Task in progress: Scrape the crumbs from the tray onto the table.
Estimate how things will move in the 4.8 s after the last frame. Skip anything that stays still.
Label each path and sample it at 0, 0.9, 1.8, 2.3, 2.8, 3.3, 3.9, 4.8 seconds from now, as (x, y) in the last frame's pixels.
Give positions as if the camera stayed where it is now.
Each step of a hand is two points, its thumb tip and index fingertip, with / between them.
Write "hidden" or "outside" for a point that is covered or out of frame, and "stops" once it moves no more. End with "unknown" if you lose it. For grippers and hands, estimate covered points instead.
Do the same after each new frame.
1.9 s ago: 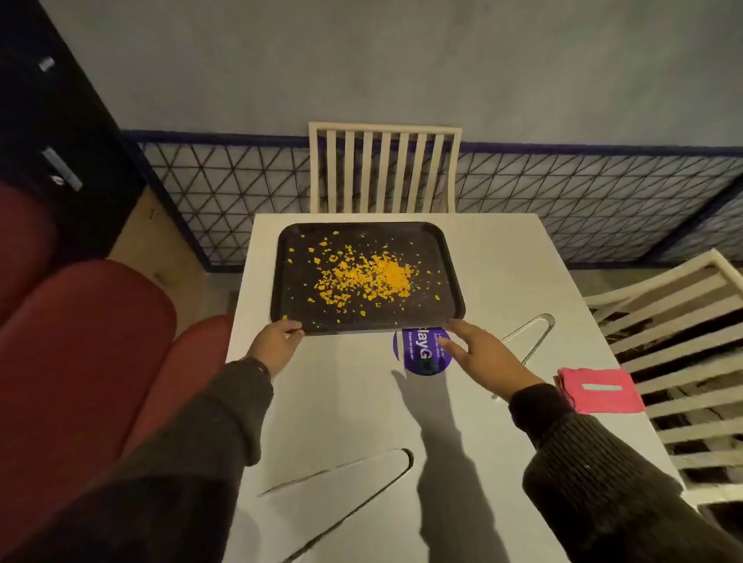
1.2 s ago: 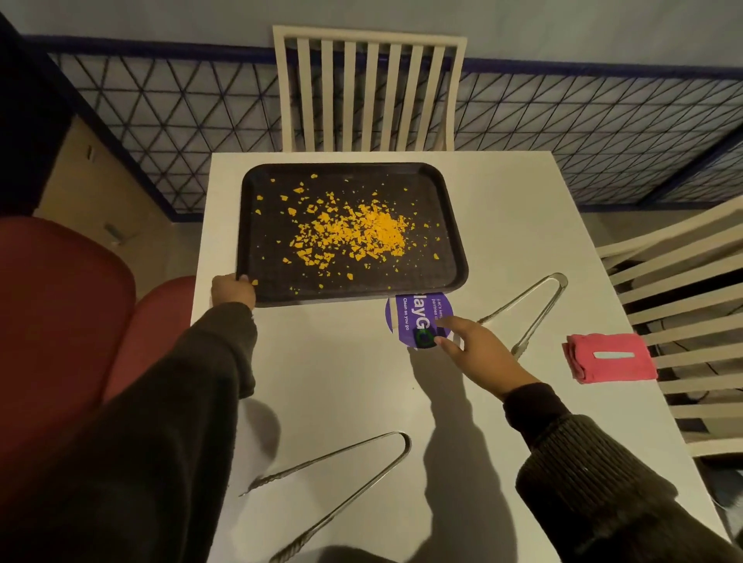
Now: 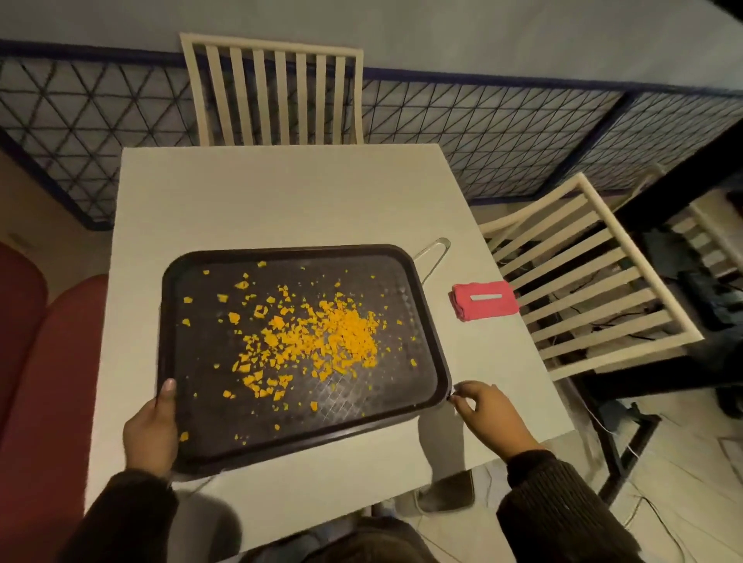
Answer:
dark brown plastic tray: (302, 348) (363, 436) (376, 450) (368, 452) (369, 456) (367, 450) (366, 450) (373, 446)
small white scraper strip: (485, 297) (480, 296) (428, 459) (431, 435) (432, 469) (418, 451) (446, 410) (477, 401)
orange crumbs: (319, 338) (407, 434) (402, 452) (368, 428) (375, 434) (377, 433) (362, 421) (360, 417)
left hand: (169, 380)/(185, 405) (258, 530)/(262, 540) (255, 542)/(273, 536) (243, 546)/(254, 539) (247, 542)/(257, 531) (246, 535)/(253, 523) (247, 542)/(257, 535) (245, 529)/(258, 535)
right hand: (452, 396)/(448, 400) (484, 305)/(475, 295) (446, 465)/(426, 461) (442, 447)/(434, 440) (442, 473)/(436, 483) (429, 460)/(422, 459) (455, 421)/(449, 423) (483, 407)/(480, 414)

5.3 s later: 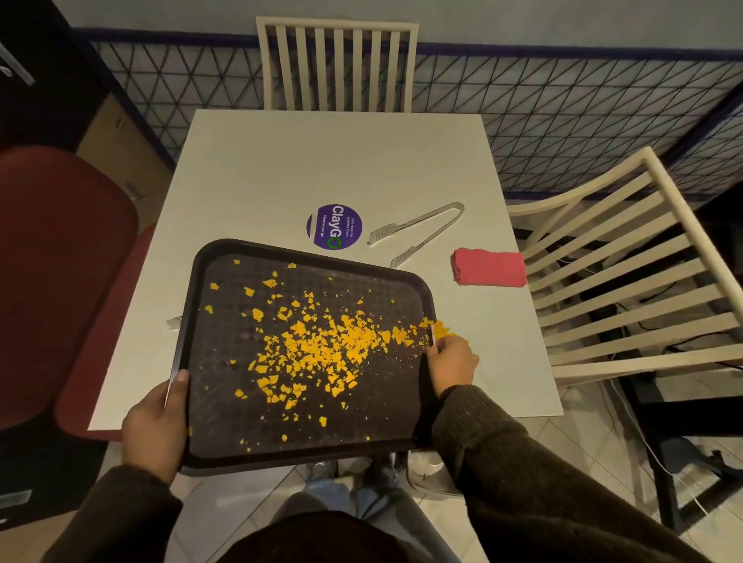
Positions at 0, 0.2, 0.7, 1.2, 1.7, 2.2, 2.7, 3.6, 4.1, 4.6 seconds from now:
small white scraper strip: (433, 337) (443, 345) (432, 360) (363, 355) (308, 369) (262, 400) (341, 352) (299, 436) (267, 433) (293, 365)
orange crumbs: (326, 345) (326, 344) (325, 339) (325, 335) (329, 336) (336, 335) (350, 331) stops
left hand: (180, 369)/(198, 390) (176, 364)/(194, 386) (177, 359)/(192, 382) (174, 357)/(197, 375) (173, 360)/(200, 373) (174, 364)/(200, 375) stops
right hand: (437, 346)/(431, 357) (446, 353)/(443, 362) (436, 371)/(435, 371) (368, 368)/(364, 365) (316, 378)/(311, 376) (274, 408)/(267, 404) (345, 363)/(343, 360) (319, 427)/(304, 427) (282, 430)/(278, 426) (304, 371)/(299, 369)

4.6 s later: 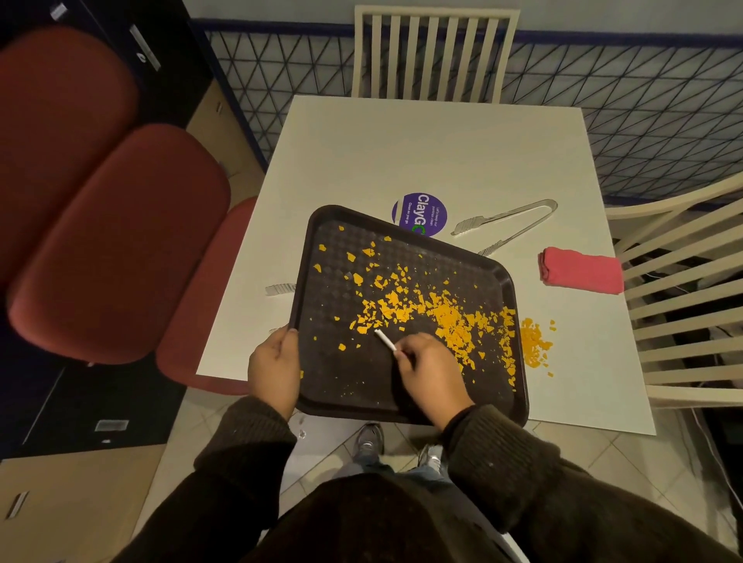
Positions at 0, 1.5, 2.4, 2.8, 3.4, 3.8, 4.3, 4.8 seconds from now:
dark brown plastic tray: (412, 319) (415, 310) (415, 308) (413, 308) (411, 305) (419, 305) (425, 305) (414, 298)
small white scraper strip: (388, 341) (448, 322) (430, 374) (477, 354) (465, 382) (448, 399) (421, 315) (466, 302)
orange crumbs: (448, 319) (470, 311) (497, 326) (493, 323) (488, 325) (498, 325) (508, 322) (505, 308)
left hand: (286, 328)/(310, 342) (303, 308)/(313, 308) (303, 307)/(314, 307) (304, 308)/(311, 307) (301, 300)/(295, 271) (308, 301)/(303, 273) (315, 301)/(307, 273) (313, 299)/(313, 278)
right hand: (398, 348)/(393, 346) (451, 326)/(450, 336) (442, 383)/(441, 386) (487, 363)/(484, 369) (485, 392)/(477, 393) (467, 400)/(460, 400) (430, 325)/(424, 323) (470, 310)/(465, 315)

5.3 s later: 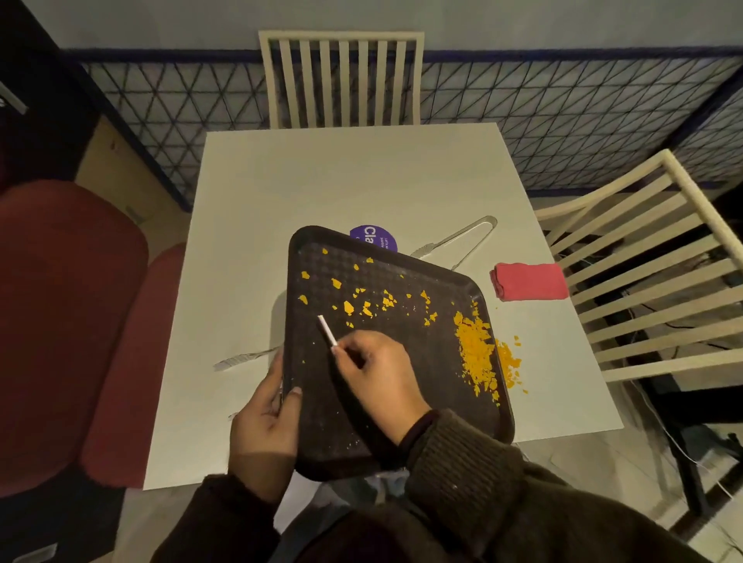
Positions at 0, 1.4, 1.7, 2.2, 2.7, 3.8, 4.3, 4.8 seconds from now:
dark brown plastic tray: (392, 354) (387, 344) (386, 340) (388, 341) (388, 339) (382, 337) (386, 334) (388, 335)
small white scraper strip: (329, 332) (322, 301) (315, 283) (346, 282) (357, 292) (376, 273) (380, 311) (449, 315)
orange crumbs: (478, 351) (469, 344) (469, 336) (472, 335) (471, 335) (467, 319) (476, 335) (496, 337)
left hand: (294, 389)/(288, 342) (289, 370)/(287, 335) (292, 371)/(289, 336) (289, 368)/(285, 334) (288, 367)/(285, 332) (283, 368)/(280, 334) (285, 356)/(277, 323) (278, 356)/(275, 320)
right hand: (336, 347)/(335, 351) (328, 315)/(326, 321) (317, 287)/(316, 296) (351, 284)/(348, 292) (362, 296)/(361, 305) (376, 278)/(374, 285) (385, 324)/(385, 328) (454, 324)/(451, 336)

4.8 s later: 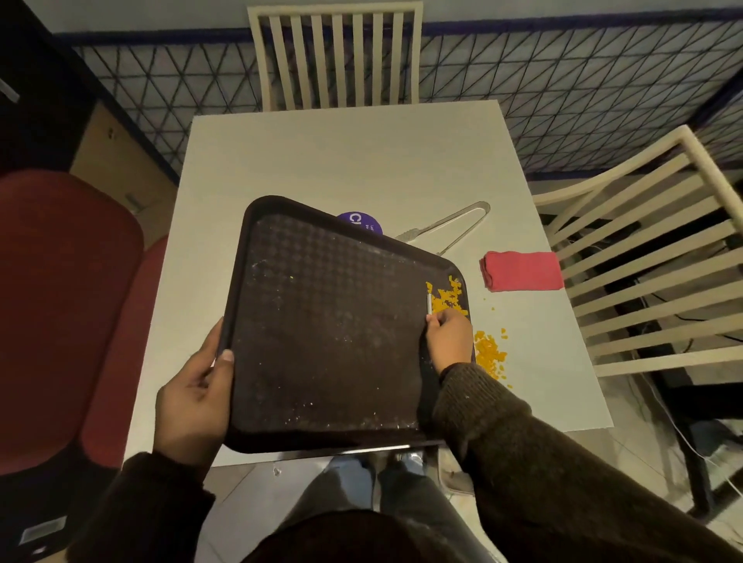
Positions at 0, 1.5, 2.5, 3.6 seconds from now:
dark brown plastic tray: (348, 330) (357, 302) (356, 288) (368, 294)
small white scraper strip: (430, 306) (469, 354) (481, 372) (469, 436)
orange crumbs: (474, 331) (494, 343) (505, 351) (537, 357)
left hand: (229, 351)/(225, 314) (254, 330)/(209, 295) (233, 228)/(215, 216) (245, 195)/(236, 174)
right hand: (435, 316)/(430, 328) (472, 365)/(471, 378) (498, 375)/(493, 379) (477, 430)/(479, 435)

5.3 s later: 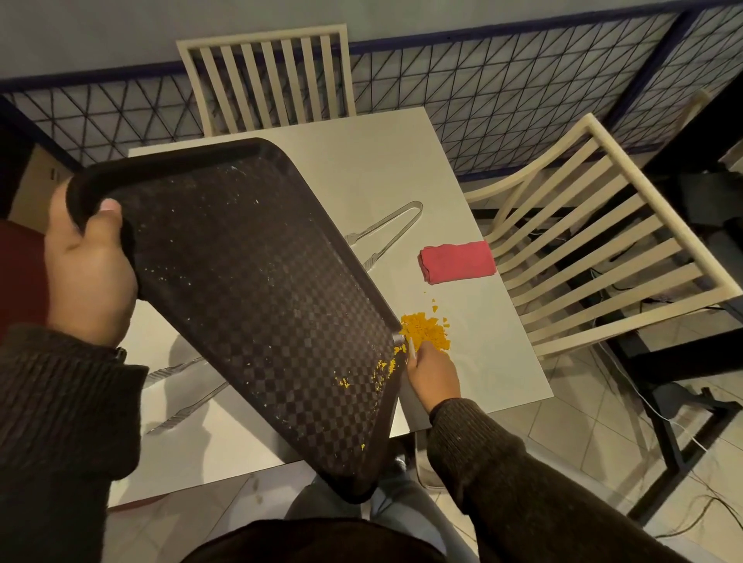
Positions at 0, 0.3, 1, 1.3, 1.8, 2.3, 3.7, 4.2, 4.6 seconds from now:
dark brown plastic tray: hidden (266, 296) (268, 291) (284, 280) (290, 268) (291, 260) (280, 255) (281, 260) (276, 262)
small white scraper strip: (411, 349) (369, 361) (387, 328) (377, 319) (395, 317) (358, 392) (393, 378) (403, 353) (403, 341)
right hand: (414, 350)/(416, 359) (381, 366)/(383, 373) (396, 338)/(392, 351) (384, 330)/(380, 342) (400, 326)/(401, 338) (363, 400)/(365, 405) (409, 377)/(406, 389) (418, 356)/(417, 364) (413, 347)/(413, 355)

